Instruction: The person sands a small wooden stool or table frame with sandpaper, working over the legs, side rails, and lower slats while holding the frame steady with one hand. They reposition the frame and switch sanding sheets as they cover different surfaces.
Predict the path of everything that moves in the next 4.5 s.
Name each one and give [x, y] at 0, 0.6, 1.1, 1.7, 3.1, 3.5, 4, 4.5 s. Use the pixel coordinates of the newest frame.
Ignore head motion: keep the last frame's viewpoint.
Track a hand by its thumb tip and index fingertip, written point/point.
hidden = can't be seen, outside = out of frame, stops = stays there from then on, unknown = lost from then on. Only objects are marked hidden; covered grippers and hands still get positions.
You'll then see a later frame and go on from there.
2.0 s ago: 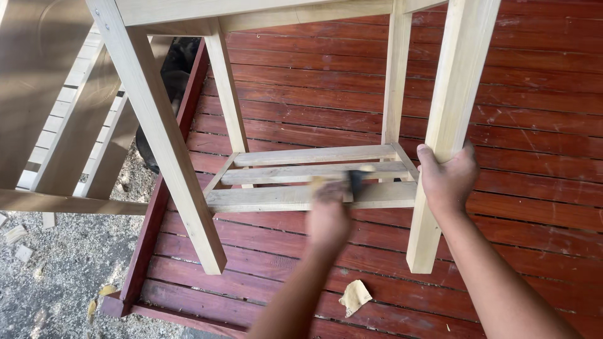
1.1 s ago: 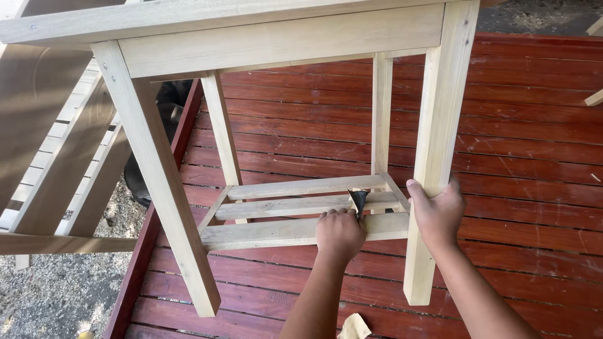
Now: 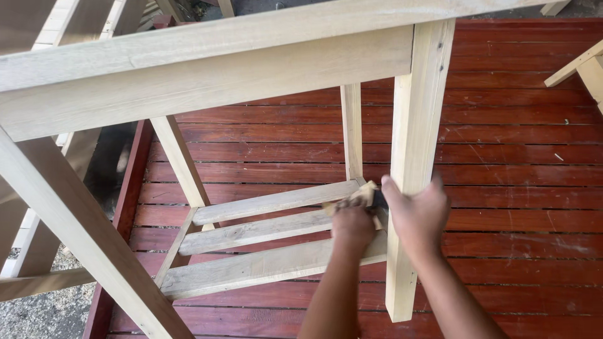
small wooden table frame: [264, 151] [263, 151] [265, 156] [264, 150] [263, 136] [255, 144] stops
tan and black sandpaper sheet: [363, 200] [359, 204] [343, 203] [271, 210] [309, 196] [293, 199] [290, 199] [295, 200]
left hand: [369, 212]/[361, 198] [373, 208]/[360, 195] [348, 212]/[329, 217] [283, 215]/[271, 222] [317, 203]/[302, 216] [300, 204]/[286, 209] [300, 207]/[290, 211] [287, 214]/[286, 211]
right hand: [387, 177]/[407, 173] [381, 203]/[399, 199] [381, 210]/[397, 201] [380, 207]/[397, 198] [385, 190]/[403, 183] [389, 186]/[405, 181] [394, 184]/[412, 181] [397, 183]/[414, 181]

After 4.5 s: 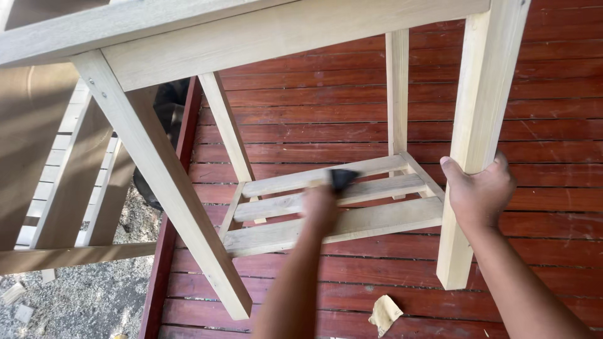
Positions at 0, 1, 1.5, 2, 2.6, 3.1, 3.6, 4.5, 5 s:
tan and black sandpaper sheet: [335, 181] [359, 180] [358, 181] [350, 180] [388, 186] [369, 188] [394, 186] [405, 191] [395, 192]
left hand: [328, 194]/[327, 192] [346, 194]/[342, 194] [348, 198]/[339, 198] [336, 201]/[332, 199] [369, 201]/[365, 199] [355, 200]/[353, 200] [375, 200]/[376, 197] [398, 210]/[386, 185] [389, 208]/[377, 191]
right hand: [447, 159]/[466, 156] [451, 160]/[466, 159] [450, 164]/[467, 163] [447, 165]/[466, 163] [441, 172]/[459, 170] [437, 174]/[458, 170] [438, 172]/[456, 166] [440, 177]/[458, 170] [440, 179]/[456, 173]

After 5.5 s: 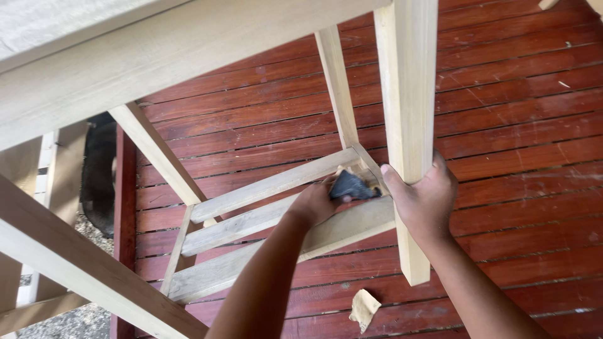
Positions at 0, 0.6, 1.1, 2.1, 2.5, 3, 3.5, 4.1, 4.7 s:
small wooden table frame: [231, 127] [235, 130] [230, 121] [235, 125] [237, 129] [232, 126] [228, 113] [231, 111] [235, 105]
tan and black sandpaper sheet: [351, 184] [338, 188] [325, 186] [305, 191] [285, 191] [311, 191] [322, 193] [327, 195] [293, 202]
left hand: [352, 198]/[342, 178] [349, 200]/[341, 179] [332, 195]/[324, 183] [321, 197]/[312, 196] [305, 192]/[288, 199] [316, 201]/[305, 198] [323, 210]/[318, 191] [315, 203]/[331, 195] [288, 203]/[300, 200]
right hand: [386, 168]/[402, 159] [387, 170]/[403, 158] [383, 163]/[399, 153] [382, 170]/[398, 158] [383, 169]/[398, 158] [382, 170]/[399, 157] [379, 159]/[396, 146] [379, 158]/[394, 144] [373, 156]/[389, 140]

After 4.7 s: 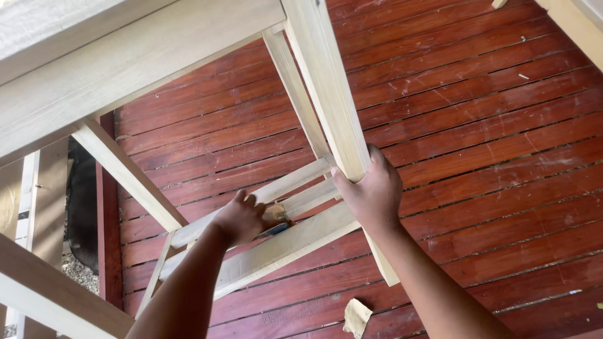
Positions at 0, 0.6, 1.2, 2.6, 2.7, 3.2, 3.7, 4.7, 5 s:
small wooden table frame: [193, 137] [195, 140] [193, 147] [199, 151] [199, 152] [208, 156] [209, 161] [202, 155] [201, 159]
tan and black sandpaper sheet: [273, 219] [235, 240] [206, 246] [195, 230] [169, 228] [263, 207] [271, 206] [322, 192] [281, 210]
left hand: [268, 221]/[280, 216] [236, 239]/[256, 231] [196, 252]/[201, 245] [177, 250]/[174, 240] [182, 241]/[170, 234] [268, 220]/[267, 222] [280, 217]/[276, 225] [344, 191]/[344, 173] [313, 196]/[308, 192]
right hand: [336, 169]/[349, 153] [339, 169]/[351, 153] [343, 158]/[358, 148] [352, 161]/[363, 152] [353, 162]/[363, 154] [356, 166]/[369, 160] [356, 171]/[369, 163] [352, 166]/[365, 158] [353, 168]/[366, 158]

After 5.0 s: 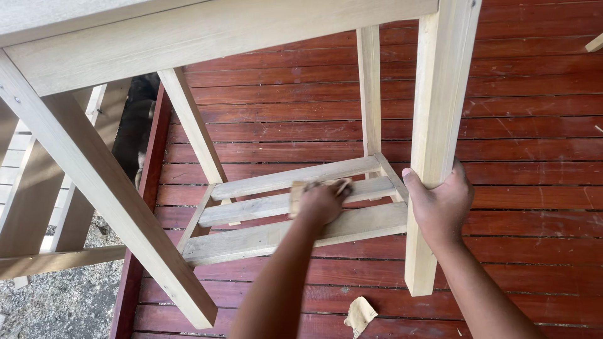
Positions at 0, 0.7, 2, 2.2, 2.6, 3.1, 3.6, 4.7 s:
tan and black sandpaper sheet: [316, 194] [293, 201] [239, 228] [338, 214] [254, 227] [217, 231] [270, 218] [296, 214]
left hand: [352, 188]/[346, 184] [325, 190]/[319, 182] [280, 226]/[271, 209] [360, 233]/[358, 205] [290, 229]/[278, 205] [255, 215]/[244, 200] [295, 214]/[281, 199] [320, 216]/[313, 193]
right hand: [409, 170]/[425, 164] [411, 171]/[429, 168] [403, 166]/[422, 158] [393, 169]/[408, 156] [376, 170]/[388, 151] [377, 167]/[386, 154] [379, 172]/[385, 160] [390, 171]/[394, 162]

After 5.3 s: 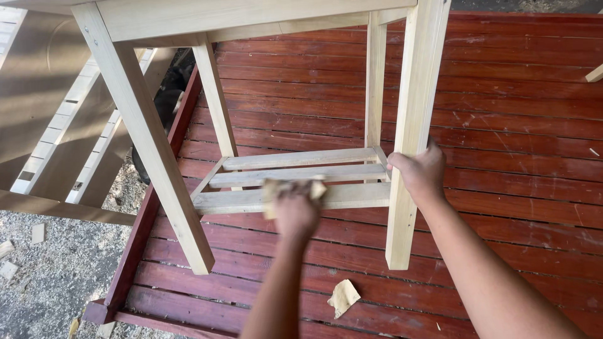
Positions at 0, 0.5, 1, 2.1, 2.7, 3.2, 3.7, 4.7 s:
small wooden table frame: [283, 104] [286, 101] [290, 105] [277, 123] [267, 125] [276, 131] [447, 115] [445, 106]
tan and black sandpaper sheet: [292, 195] [360, 197] [217, 190] [350, 87] [326, 113] [323, 129] [409, 47] [321, 46]
left hand: [316, 193]/[307, 178] [387, 204]/[388, 183] [240, 168]/[240, 167] [307, 95]/[334, 88] [312, 84]/[323, 76] [300, 97]/[312, 80] outside/[395, 10] [306, 10]/[320, 40]
right hand: [394, 155]/[398, 147] [400, 167]/[403, 160] [404, 174]/[410, 165] [380, 178]/[384, 165] [453, 109]/[418, 113] [456, 56]/[413, 50] outside/[570, 11] outside

